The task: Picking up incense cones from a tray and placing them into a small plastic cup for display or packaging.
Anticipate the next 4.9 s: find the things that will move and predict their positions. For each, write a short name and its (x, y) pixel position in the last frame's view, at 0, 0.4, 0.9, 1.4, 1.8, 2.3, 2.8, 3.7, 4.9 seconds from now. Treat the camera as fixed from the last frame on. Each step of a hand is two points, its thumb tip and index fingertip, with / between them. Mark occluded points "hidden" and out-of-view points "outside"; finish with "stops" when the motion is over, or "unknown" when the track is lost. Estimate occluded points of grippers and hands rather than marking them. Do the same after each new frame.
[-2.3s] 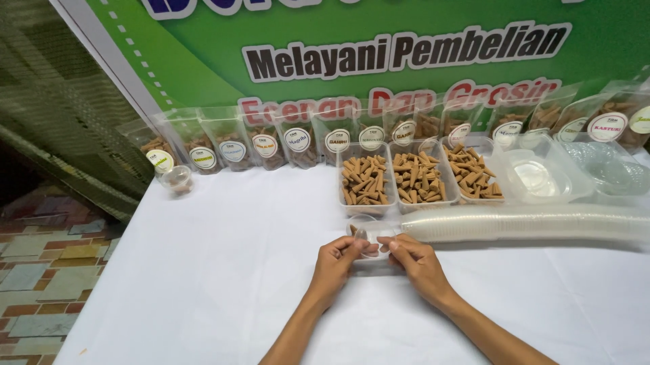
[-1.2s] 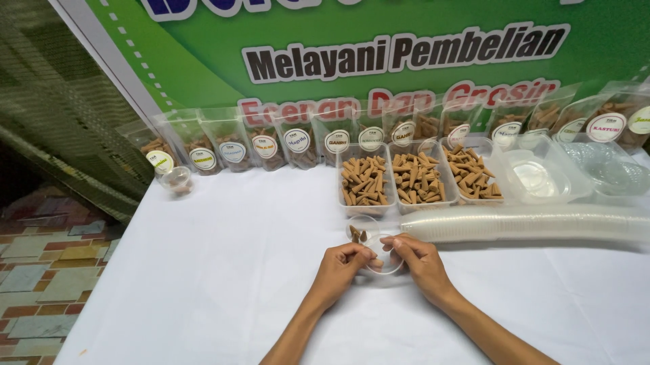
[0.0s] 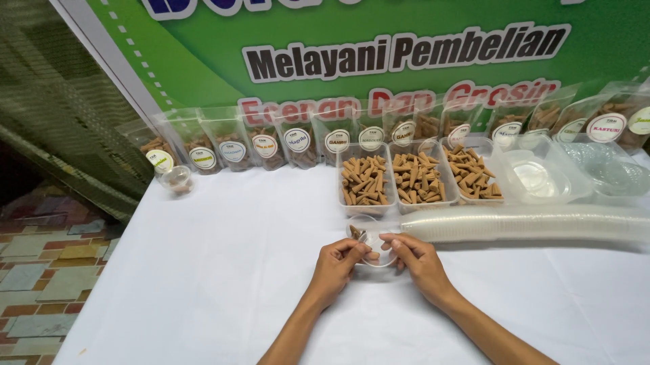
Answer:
small clear plastic cup with incense cones: (362, 230) (362, 230) (361, 232) (364, 243) (369, 245) (367, 243) (370, 240) (375, 243) (377, 245)
round clear plastic lid: (378, 246) (382, 254) (394, 230) (386, 225) (380, 234) (373, 237) (371, 234) (375, 236) (377, 240)
left hand: (365, 244)/(371, 253) (371, 251)/(376, 257) (368, 251)/(357, 241) (371, 253)/(366, 242) (375, 255)/(368, 243) (373, 255)/(358, 229) (372, 252)/(367, 234) (368, 250)/(361, 238) (371, 247)/(366, 227)
right hand: (394, 242)/(380, 238) (394, 243)/(380, 240) (413, 232)/(403, 220) (398, 239)/(389, 221) (386, 249)/(379, 228) (379, 257)/(370, 237) (380, 257)/(374, 232) (379, 258)/(378, 223) (376, 264)/(373, 230)

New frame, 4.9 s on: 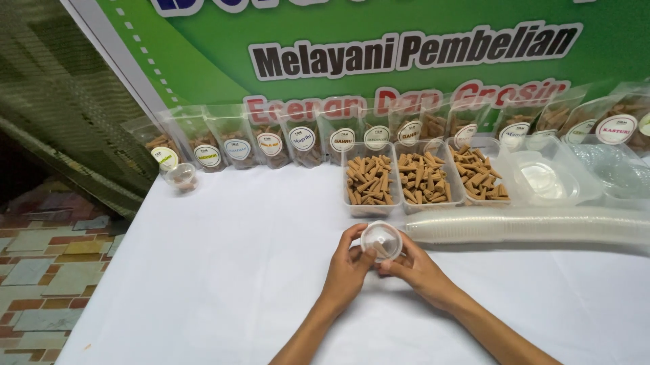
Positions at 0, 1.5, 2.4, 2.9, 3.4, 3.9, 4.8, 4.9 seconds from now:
right hand: (380, 264)/(376, 229) (386, 260)/(374, 237) (383, 261)/(374, 233) (393, 250)/(373, 237) (385, 260)/(377, 232) (389, 259)/(374, 241) (383, 263)/(375, 234) (383, 262)/(372, 235)

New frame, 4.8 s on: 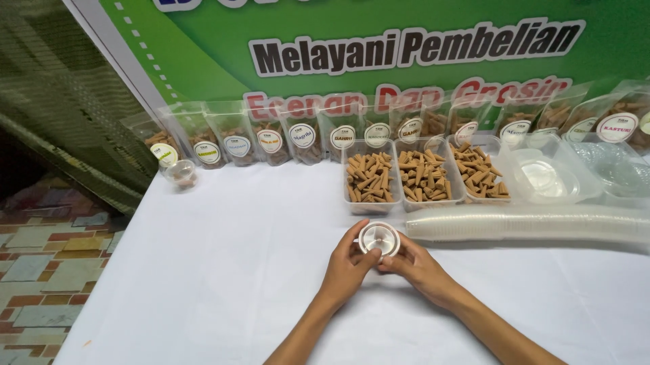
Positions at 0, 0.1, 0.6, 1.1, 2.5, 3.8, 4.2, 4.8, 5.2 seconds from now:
small clear plastic cup with incense cones: (379, 244) (378, 245) (377, 246) (377, 244) (320, 234) (205, 172) stops
round clear plastic lid: (379, 239) (378, 240) (377, 240) (377, 239) (318, 229) (202, 167) stops
left hand: (378, 249)/(371, 221) (377, 249)/(370, 221) (369, 241)/(363, 216) (376, 248)/(369, 223) (322, 253)/(310, 212) (209, 186)/(197, 176) (210, 189)/(196, 174) (250, 214)/(248, 204) (350, 254)/(358, 235)
right hand: (382, 260)/(374, 231) (383, 258)/(372, 232) (391, 249)/(379, 232) (382, 259)/(374, 231) (324, 246)/(329, 217) (214, 188)/(217, 168) (217, 189)/(218, 166) (257, 239)/(257, 219) (360, 276)/(354, 251)

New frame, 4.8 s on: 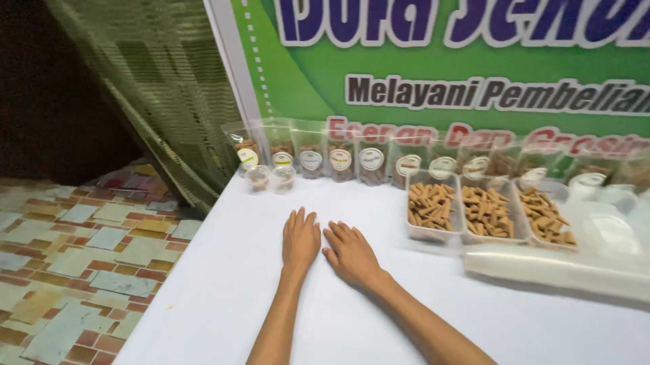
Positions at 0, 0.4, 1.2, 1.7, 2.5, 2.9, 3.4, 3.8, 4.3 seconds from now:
small clear plastic cup: hidden hidden (478, 261) (480, 259) (455, 264) (432, 259) stops
left hand: (318, 224)/(315, 215) (412, 279)/(421, 262) (490, 278)/(484, 251) (481, 273)/(486, 248) (448, 277)/(447, 245) (435, 275)/(422, 236) (431, 273)/(420, 240) stops
right hand: (325, 248)/(325, 230) (424, 302)/(419, 276) (491, 302)/(497, 265) (486, 305)/(502, 262) (485, 299)/(497, 259) (441, 263)/(438, 263) (439, 264)/(438, 268) (445, 238)/(444, 233) (443, 223)/(437, 227)

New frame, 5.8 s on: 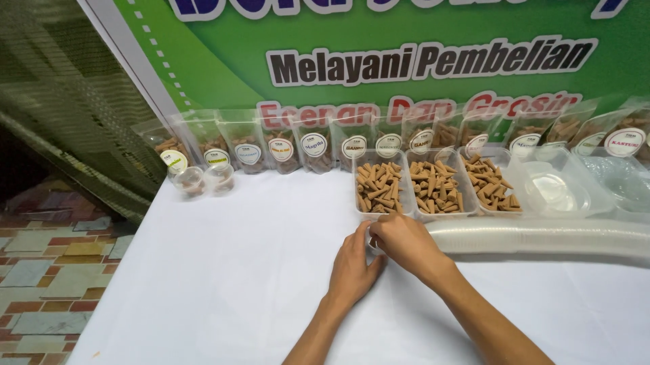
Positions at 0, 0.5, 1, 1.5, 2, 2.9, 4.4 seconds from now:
brown incense cone: hidden hidden hidden hidden hidden (375, 223) (376, 237)
right hand: (387, 237)/(385, 244) (394, 223)/(390, 221) (386, 211)/(386, 208) (366, 216)/(372, 218) (365, 217)/(378, 220) (387, 230)/(374, 225) (409, 216)/(401, 213)

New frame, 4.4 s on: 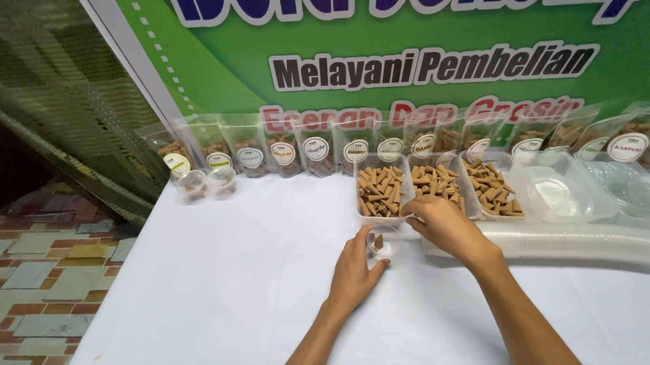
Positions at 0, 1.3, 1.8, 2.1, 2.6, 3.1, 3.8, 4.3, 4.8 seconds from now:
brown incense cone: hidden hidden hidden (393, 219) (385, 244) stops
right hand: (411, 221)/(404, 217) (377, 215)/(380, 211) (385, 211)/(384, 202) (404, 220)/(399, 220) (394, 239)/(393, 244) (394, 240)/(389, 244) (397, 220)/(396, 209) (383, 225)/(390, 216) (383, 225)/(390, 218)

